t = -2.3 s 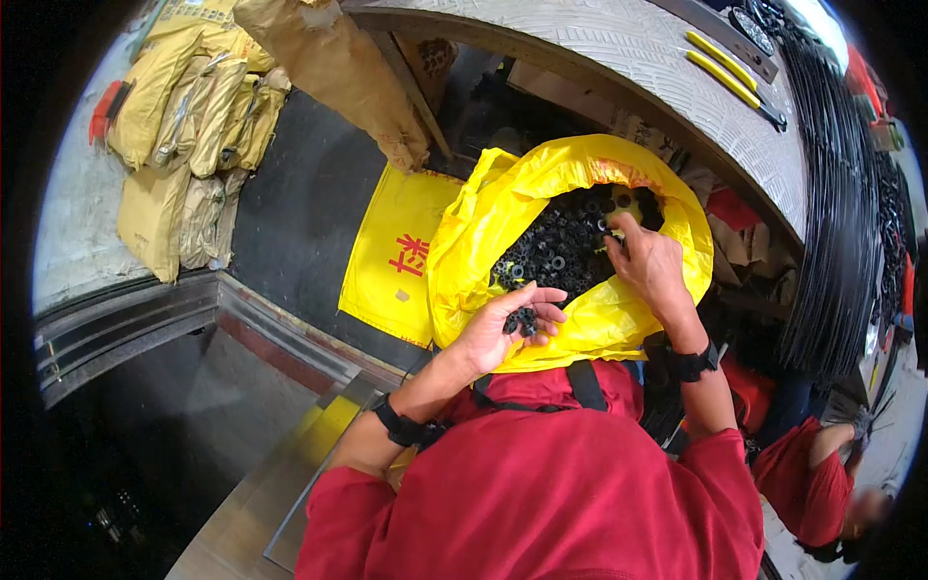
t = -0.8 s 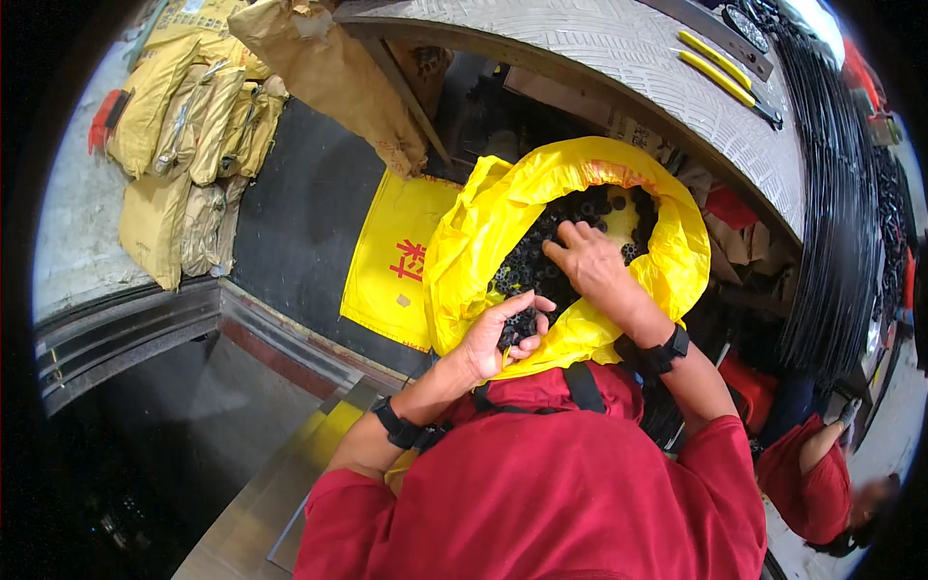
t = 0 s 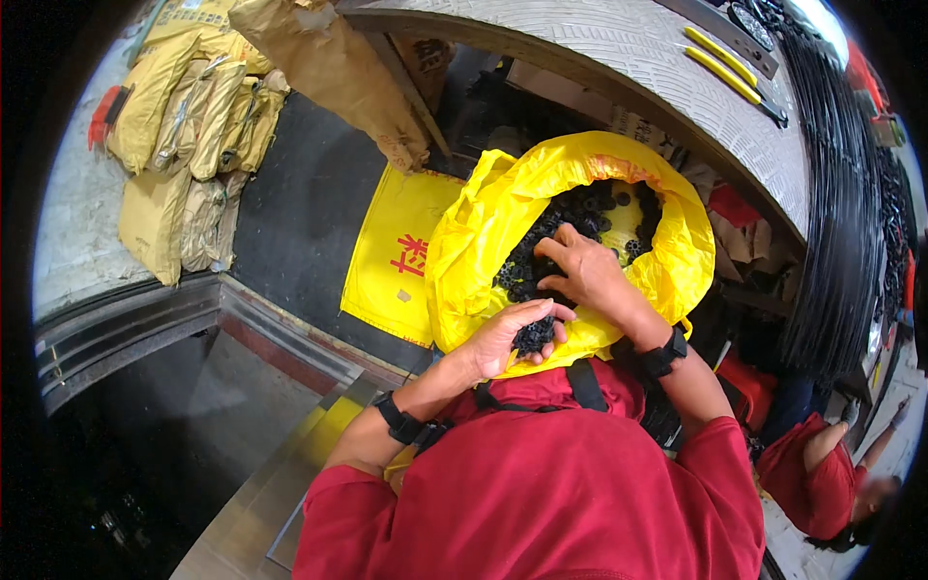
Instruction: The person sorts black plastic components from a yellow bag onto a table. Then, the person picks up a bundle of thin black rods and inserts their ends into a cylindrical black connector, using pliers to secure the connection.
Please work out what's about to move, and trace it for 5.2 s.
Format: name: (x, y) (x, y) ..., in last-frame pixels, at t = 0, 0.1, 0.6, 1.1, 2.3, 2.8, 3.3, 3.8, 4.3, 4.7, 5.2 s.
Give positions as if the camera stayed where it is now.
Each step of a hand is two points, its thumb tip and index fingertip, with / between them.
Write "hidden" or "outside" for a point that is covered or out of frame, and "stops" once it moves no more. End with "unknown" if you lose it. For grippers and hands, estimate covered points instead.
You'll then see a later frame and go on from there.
left hand: (544, 301)/(568, 317) (544, 300)/(568, 316) (521, 280)/(555, 303) (524, 285)/(558, 302) (527, 291)/(556, 306) (526, 288)/(559, 303) (526, 291)/(557, 302) (528, 291)/(557, 305) (525, 285)/(560, 299) (525, 291)/(557, 304) (522, 286)/(552, 297)
right hand: (549, 279)/(544, 251) (560, 282)/(555, 259) (553, 314)/(555, 294) (555, 278)/(552, 269) (559, 257)/(552, 245) (573, 244)/(568, 226) (537, 258)/(526, 243) (537, 254)/(527, 232) (566, 274)/(569, 254) (618, 215)/(611, 200) (571, 312)/(563, 291)

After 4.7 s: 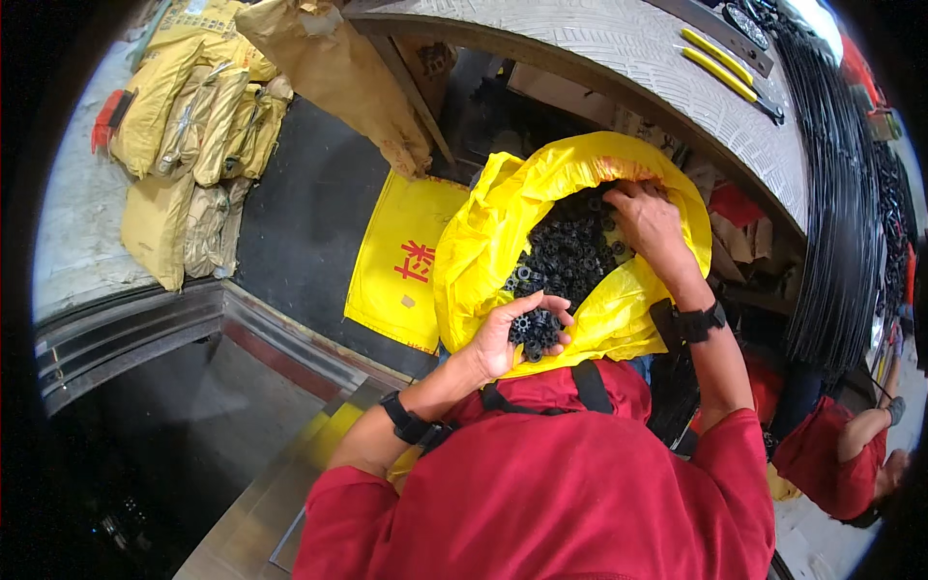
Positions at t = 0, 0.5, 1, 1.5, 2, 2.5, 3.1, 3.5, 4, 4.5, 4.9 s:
handful of black plastic rings: (535, 331) (533, 328) (535, 331) (530, 329) (529, 324) (513, 303) outside hidden hidden hidden hidden
left hand: (530, 292)/(562, 304) (526, 287)/(557, 298) (531, 293)/(560, 306) (524, 288)/(557, 297) (524, 288)/(553, 297) (502, 267)/(529, 268) outside outside (568, 355)/(574, 350) (546, 272)/(575, 285) (546, 281)/(561, 305)
right hand: (619, 215)/(612, 200) (577, 311)/(568, 289) (603, 235)/(606, 215) (598, 263)/(595, 246) (622, 245)/(623, 233) (606, 254)/(617, 252) (600, 253)/(607, 257) (592, 255)/(602, 251) (601, 266)/(607, 248) (599, 273)/(600, 251) (584, 267)/(578, 247)

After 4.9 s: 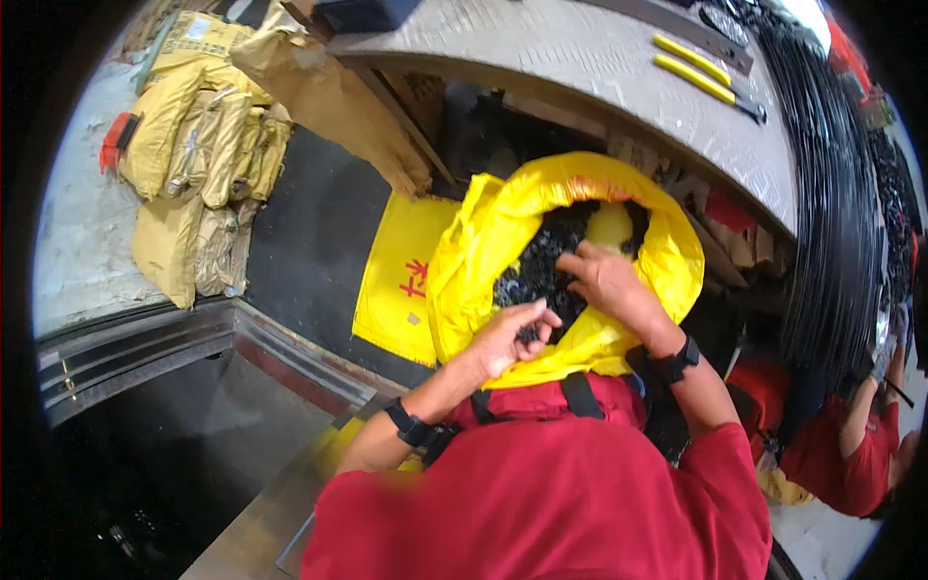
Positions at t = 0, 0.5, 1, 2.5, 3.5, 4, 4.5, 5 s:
left hand: (537, 301)/(553, 324) (533, 299)/(564, 314) (530, 299)/(546, 313) (513, 297)/(545, 305) (524, 302)/(558, 312) (522, 304)/(550, 313) (522, 298)/(559, 302) (526, 305)/(556, 316)
right hand: (576, 286)/(569, 267) (581, 267)/(585, 256) (560, 297)/(558, 285) (568, 282)/(572, 276) (568, 259)/(560, 251) (553, 279)/(553, 266) (583, 289)/(576, 271) (546, 254)/(535, 237)

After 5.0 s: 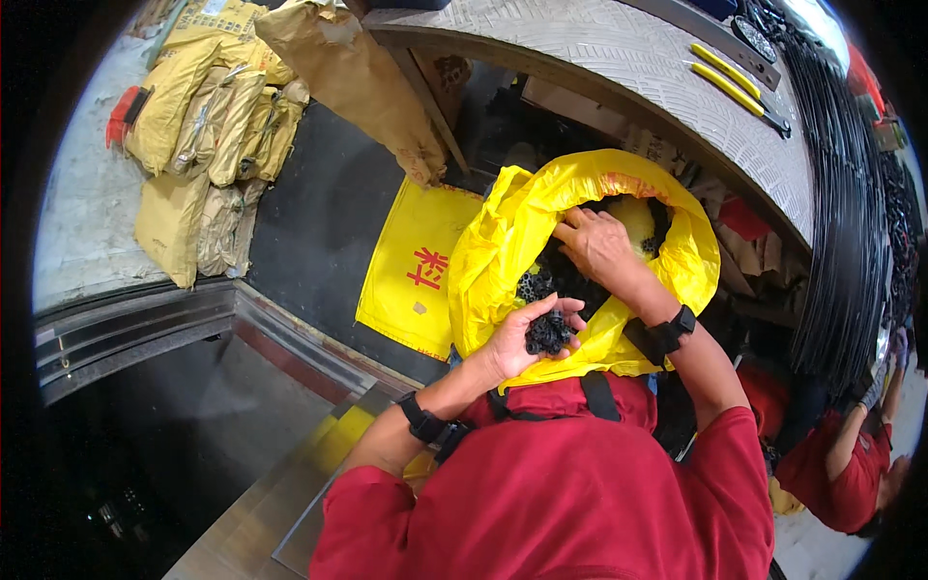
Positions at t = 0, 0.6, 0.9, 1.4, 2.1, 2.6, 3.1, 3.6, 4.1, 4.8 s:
right hand: (567, 245)/(557, 227) (579, 245)/(586, 235) (569, 263)/(579, 241) (589, 288)/(587, 271) (555, 267)/(536, 252) (579, 261)/(575, 237) (546, 275)/(528, 258) (584, 273)/(588, 253) (659, 259)/(658, 235) (621, 281)/(628, 269)

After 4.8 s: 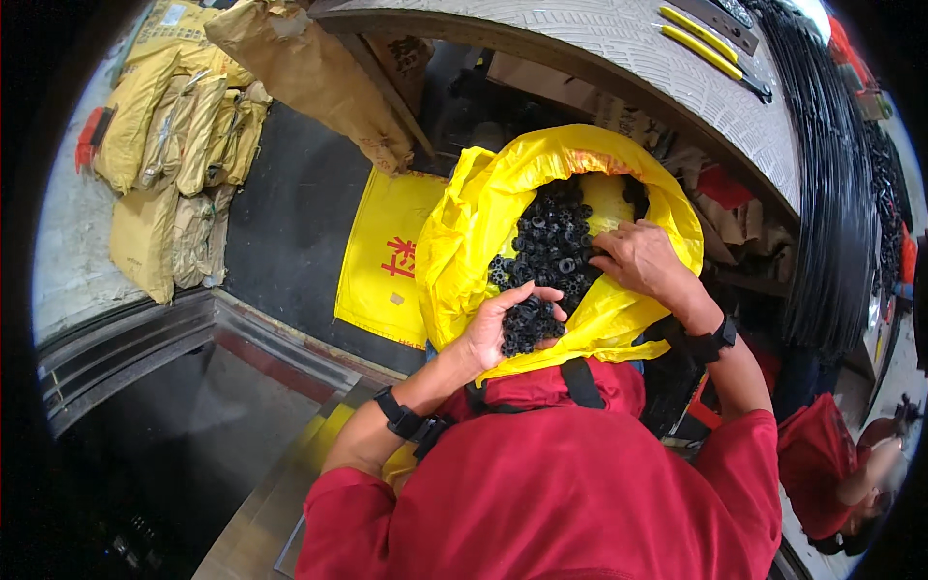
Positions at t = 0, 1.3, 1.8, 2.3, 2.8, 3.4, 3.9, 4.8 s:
handful of black plastic rings: (531, 323) (532, 323) (533, 323) (530, 322) (525, 316) (516, 302) (477, 252) outside
left hand: (522, 282)/(553, 295) (523, 280)/(555, 296) (523, 279)/(556, 293) (524, 277)/(551, 290) (515, 272)/(547, 282) (499, 259)/(532, 264) (456, 200)/(490, 200) outside
right hand: (598, 261)/(605, 248) (579, 251)/(582, 249) (572, 241)/(568, 230) (559, 321)/(556, 300) (569, 342)/(567, 331) (561, 350)/(537, 339) (588, 285)/(592, 244) outside

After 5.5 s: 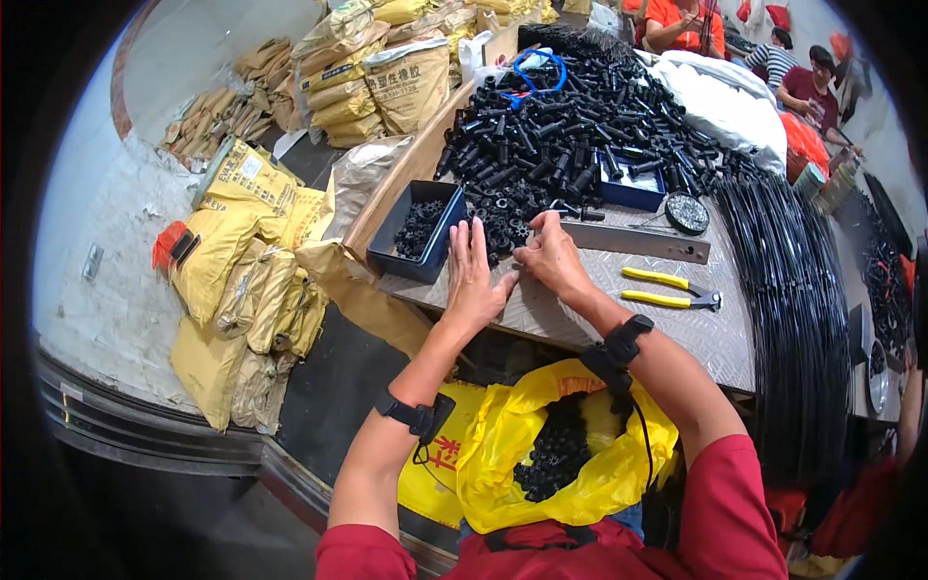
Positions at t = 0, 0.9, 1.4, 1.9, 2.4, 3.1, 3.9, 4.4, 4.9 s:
yellow plastic bag: (566, 447) (566, 447) (566, 447) (566, 447) (569, 483) (589, 500) (472, 461) (458, 444) (512, 452)
left hand: (512, 274)/(475, 219) (514, 246)/(502, 196) (527, 248)/(507, 201) (471, 414)/(461, 393) (477, 414)/(481, 408) (451, 576)/(466, 551) (475, 521)/(462, 474) (462, 485)/(448, 438) (513, 436)/(520, 414)
right hand: (520, 250)/(538, 229) (567, 218)/(567, 211) (633, 257)/(632, 237) (654, 425)/(682, 403) (665, 500)/(659, 491) (597, 517)/(587, 489) (456, 496)/(451, 470) (477, 482)/(471, 461) (541, 453)/(527, 417)

